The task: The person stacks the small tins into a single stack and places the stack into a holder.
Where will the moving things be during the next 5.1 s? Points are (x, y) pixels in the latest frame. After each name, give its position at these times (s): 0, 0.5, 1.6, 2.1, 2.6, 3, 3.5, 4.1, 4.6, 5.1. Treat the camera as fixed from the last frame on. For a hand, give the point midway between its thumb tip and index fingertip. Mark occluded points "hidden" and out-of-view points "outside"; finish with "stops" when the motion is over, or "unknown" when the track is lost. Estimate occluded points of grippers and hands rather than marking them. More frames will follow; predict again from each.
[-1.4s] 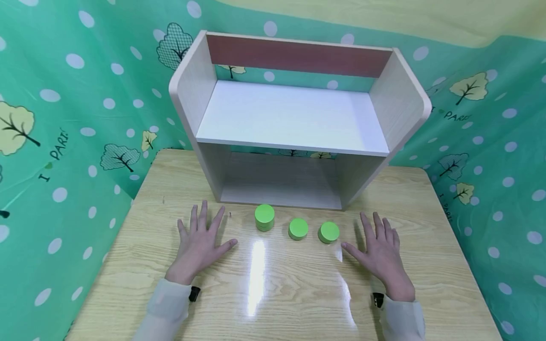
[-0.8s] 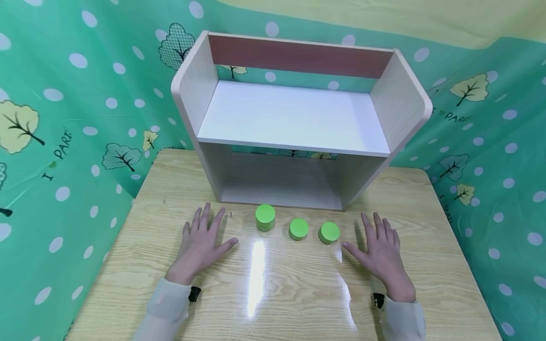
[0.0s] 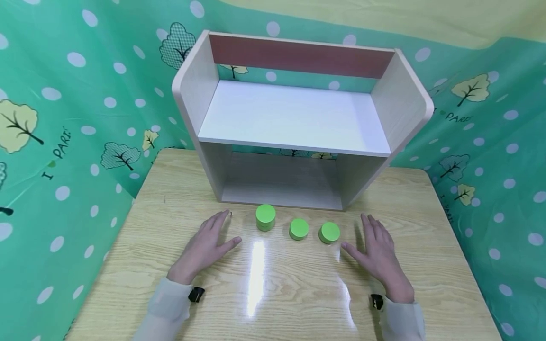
left hand: (229, 226) (231, 227) (241, 227) (248, 224) (253, 222) (256, 223) (259, 221) stops
right hand: (352, 232) (351, 232) (345, 233) (345, 234) (343, 232) (344, 232) (340, 232) (337, 231) stops

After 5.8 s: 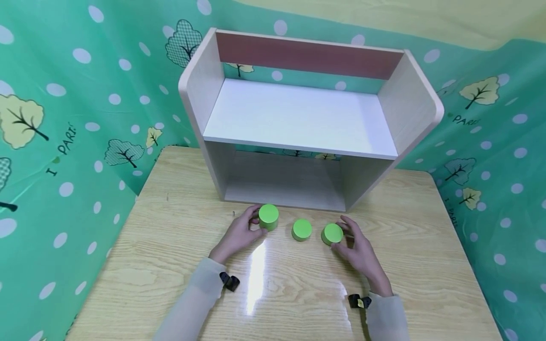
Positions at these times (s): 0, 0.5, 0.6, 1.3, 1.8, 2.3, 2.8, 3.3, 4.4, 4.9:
small green round tin: (333, 234) (333, 234) (333, 234) (330, 230) (324, 223) (311, 218) (298, 212) (286, 210) (271, 209) (269, 211)
right hand: (336, 231) (336, 231) (336, 231) (335, 227) (329, 221) (316, 215) (300, 209) (288, 206) (271, 205) (269, 205)

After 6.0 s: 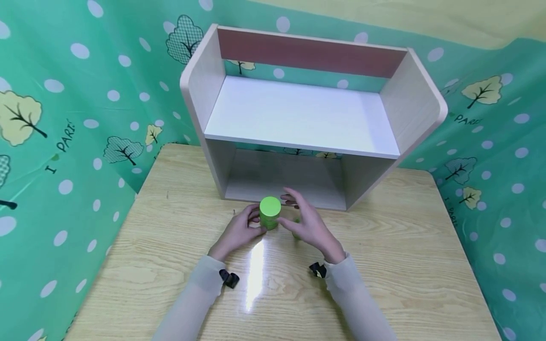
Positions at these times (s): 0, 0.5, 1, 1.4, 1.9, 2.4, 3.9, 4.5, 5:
right hand: (277, 205) (294, 208) (306, 213) (309, 219) (309, 224) (306, 226) (301, 229) stops

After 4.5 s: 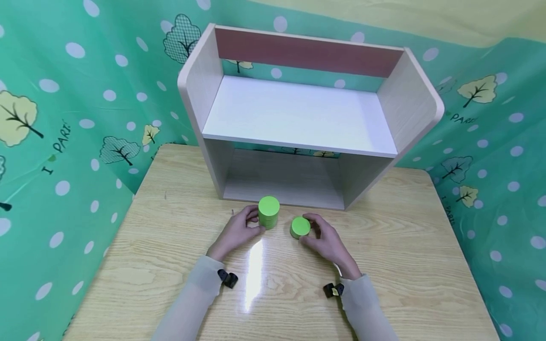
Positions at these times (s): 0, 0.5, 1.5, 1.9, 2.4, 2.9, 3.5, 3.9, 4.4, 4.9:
small green round tin: (299, 227) (300, 225) (298, 208) (292, 203) (280, 200) (273, 200) stops
right hand: (299, 228) (299, 225) (298, 208) (292, 203) (280, 200) (272, 199) (269, 201) (269, 201) (271, 200) (281, 205)

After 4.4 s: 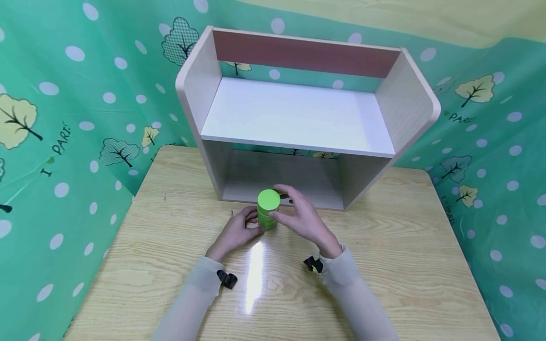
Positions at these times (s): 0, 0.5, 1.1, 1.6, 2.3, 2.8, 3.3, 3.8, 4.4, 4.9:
right hand: (269, 201) (279, 205) (280, 213) (276, 217) (272, 218) stops

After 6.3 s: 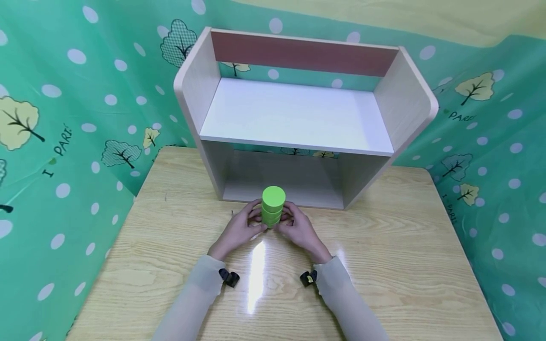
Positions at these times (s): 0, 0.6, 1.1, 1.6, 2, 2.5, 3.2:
taller green round tin: (271, 221) (271, 221) (271, 221) (271, 221) (271, 221) (271, 221) (282, 218)
small green round tin: (272, 213) (274, 211) (276, 212) (278, 211) (279, 210) (281, 208) (284, 206)
small green round tin: (273, 199) (276, 197) (278, 196) (280, 196) (282, 195) (284, 192) (287, 189)
left hand: (261, 214) (263, 212) (265, 212) (266, 211) (268, 210) (269, 209) (273, 208)
right hand: (273, 216) (275, 214) (277, 214) (278, 214) (280, 213) (282, 211) (286, 210)

